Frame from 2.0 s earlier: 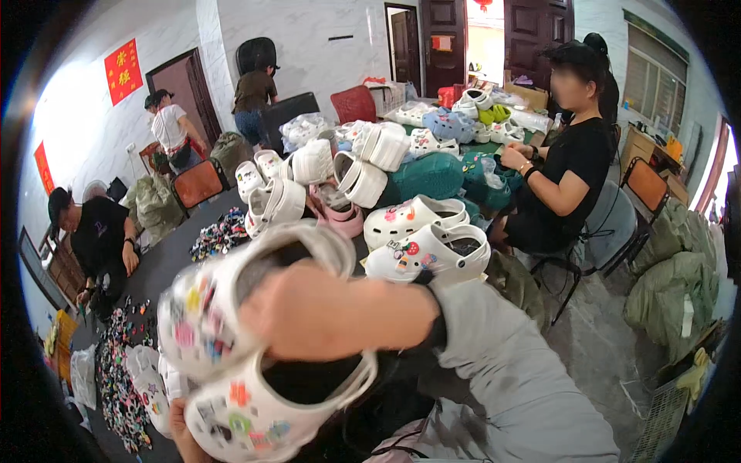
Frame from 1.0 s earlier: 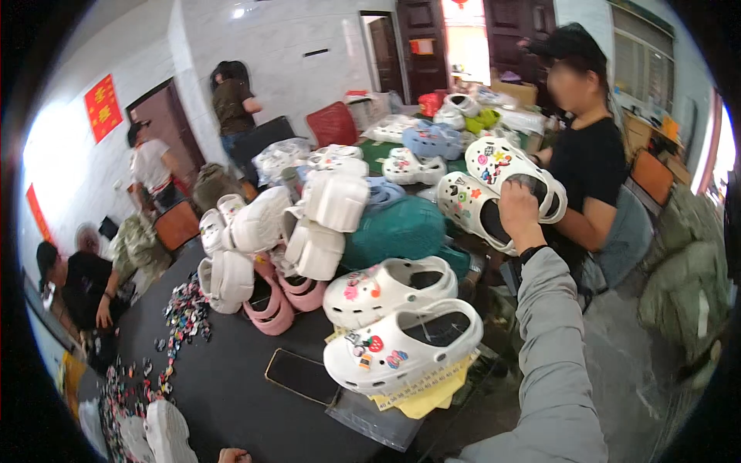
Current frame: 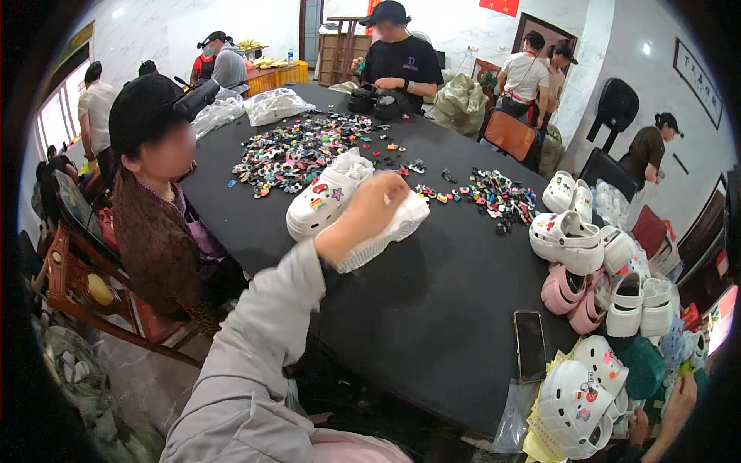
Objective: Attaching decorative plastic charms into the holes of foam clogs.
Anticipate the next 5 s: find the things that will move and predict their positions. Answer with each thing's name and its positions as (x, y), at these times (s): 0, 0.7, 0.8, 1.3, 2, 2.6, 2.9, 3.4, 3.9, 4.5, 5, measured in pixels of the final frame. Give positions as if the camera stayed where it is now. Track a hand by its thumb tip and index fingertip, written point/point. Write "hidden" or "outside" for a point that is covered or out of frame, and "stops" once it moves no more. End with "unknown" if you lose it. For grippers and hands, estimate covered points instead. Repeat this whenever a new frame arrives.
white clog with rainbow and star charms: (326, 197) (334, 182) (335, 182) (474, 264) (406, 267) (453, 283) (458, 291) stops
white clog with lollipop and trumpet charms: (388, 229) (389, 235) (389, 235) (411, 318) (408, 340) (422, 341) (425, 345) (423, 349) (420, 347) (416, 346) (406, 356)
small bluish charm: hidden hidden hidden hidden hidden (367, 327) (344, 268) (378, 206) hidden hidden hidden
orange basketball charm: hidden hidden hidden hidden hidden hidden hidden hidden (375, 218) (385, 271) (385, 283)
left hand: (406, 194)/(403, 189) (368, 207)/(371, 199) (372, 206)/(372, 196) (436, 334)/(445, 329) (388, 382)/(391, 377) (361, 329)/(361, 323) (351, 275)/(350, 267) (377, 214)/(379, 208) (370, 214)/(377, 221) (381, 279)/(383, 270) (383, 288)/(387, 280)
right hand: (679, 379)/(687, 367) (518, 352)/(530, 346) (504, 352)/(516, 346) (510, 355)/(522, 345) (454, 306)/(459, 283) (473, 343)/(477, 337) (476, 357)/(486, 348) (472, 354)/(481, 349) (468, 353)/(479, 345) (468, 351)/(478, 344) (455, 363)/(476, 341)

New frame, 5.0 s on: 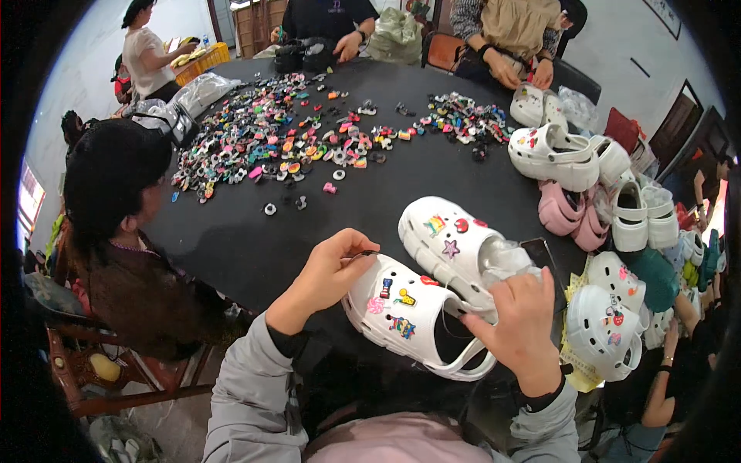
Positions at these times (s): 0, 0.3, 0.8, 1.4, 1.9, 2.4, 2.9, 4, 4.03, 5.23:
white clog with rainbow and star charms: (461, 248) (459, 245) (458, 247) (456, 247) (456, 248) (456, 248) (462, 246) (428, 259) (427, 263) (424, 266)
white clog with lollipop and trumpet charms: (415, 316) (411, 322) (412, 322) (418, 321) (414, 323) (413, 322) (410, 333) (434, 335) (437, 339) (440, 337)
orange basketball charm: (369, 253) (384, 266) hidden hidden (393, 276) (393, 276) (411, 326) stops
left hand: (369, 260)/(371, 249) (379, 273)/(383, 263) (382, 281)/(387, 278) (382, 291)/(390, 280) (362, 294)/(388, 283) (371, 279)/(388, 278) (371, 285)/(373, 280) (371, 253)/(378, 239) (365, 262)/(372, 249) (318, 203)/(320, 196)
right hand: (474, 321)/(491, 293) (462, 323)/(471, 300) (459, 324)/(471, 305) (459, 322)/(471, 307) unknown

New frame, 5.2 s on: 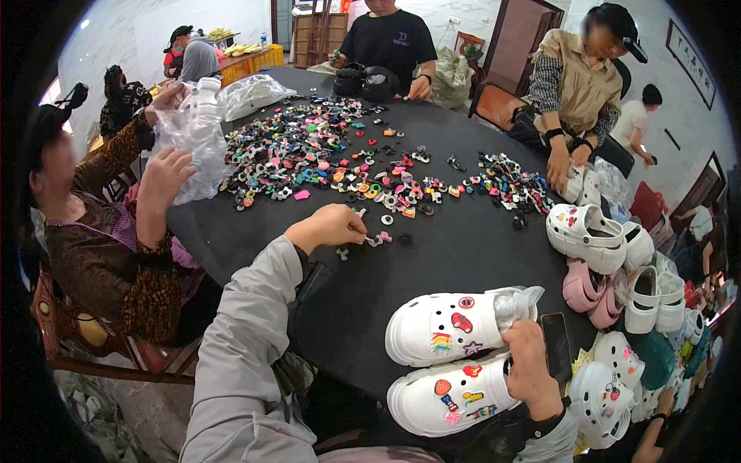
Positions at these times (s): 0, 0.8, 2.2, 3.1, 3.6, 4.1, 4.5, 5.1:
small yellow charm: hidden (338, 195) (421, 299) (429, 309) (433, 309) (431, 308) hidden hidden
left hand: (359, 241)/(361, 234) (340, 204)/(336, 201) (421, 298)/(420, 293) (427, 309)/(428, 304) (422, 317)/(422, 313) (428, 306)/(428, 303) (426, 315)/(427, 311) (420, 319)/(425, 314)

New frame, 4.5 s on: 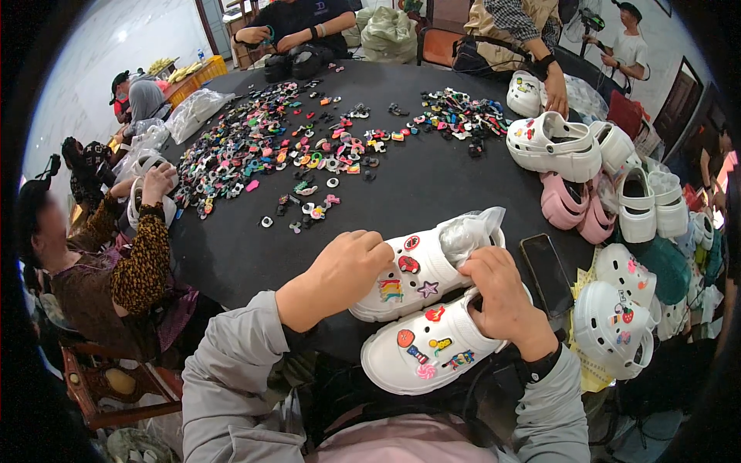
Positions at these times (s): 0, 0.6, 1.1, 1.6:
left hand: (384, 266)/(384, 262) (379, 272)/(382, 265) (385, 261)/(380, 258) (368, 273)/(383, 268)

